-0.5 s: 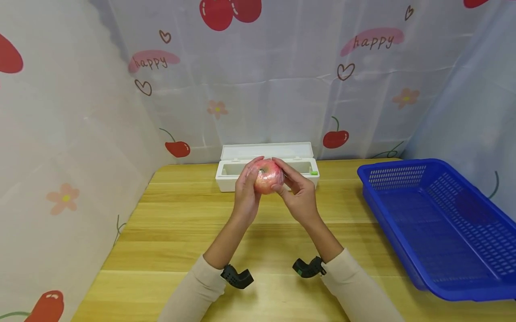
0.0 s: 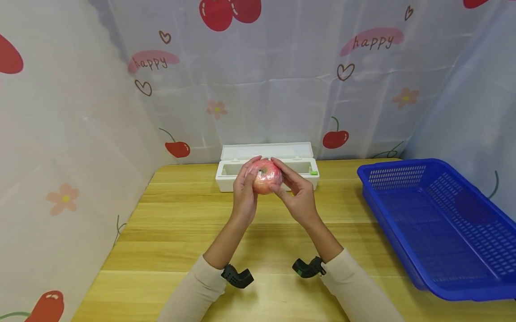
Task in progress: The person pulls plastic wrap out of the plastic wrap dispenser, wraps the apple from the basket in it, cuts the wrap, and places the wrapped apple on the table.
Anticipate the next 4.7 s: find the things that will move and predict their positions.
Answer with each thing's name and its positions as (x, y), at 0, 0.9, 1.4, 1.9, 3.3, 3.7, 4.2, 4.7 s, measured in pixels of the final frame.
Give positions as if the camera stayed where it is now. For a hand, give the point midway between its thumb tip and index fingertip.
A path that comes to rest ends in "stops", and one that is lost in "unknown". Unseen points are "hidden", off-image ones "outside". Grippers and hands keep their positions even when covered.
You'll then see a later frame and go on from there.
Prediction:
red apple in plastic wrap: (266, 176) (269, 178) (270, 181) (271, 186) (276, 205) (275, 209) (274, 214) (275, 216)
left hand: (261, 163) (266, 165) (267, 170) (267, 175) (275, 203) (275, 209) (274, 213) (275, 214)
right hand: (275, 173) (280, 168) (278, 171) (278, 185) (283, 203) (282, 209) (280, 214) (282, 215)

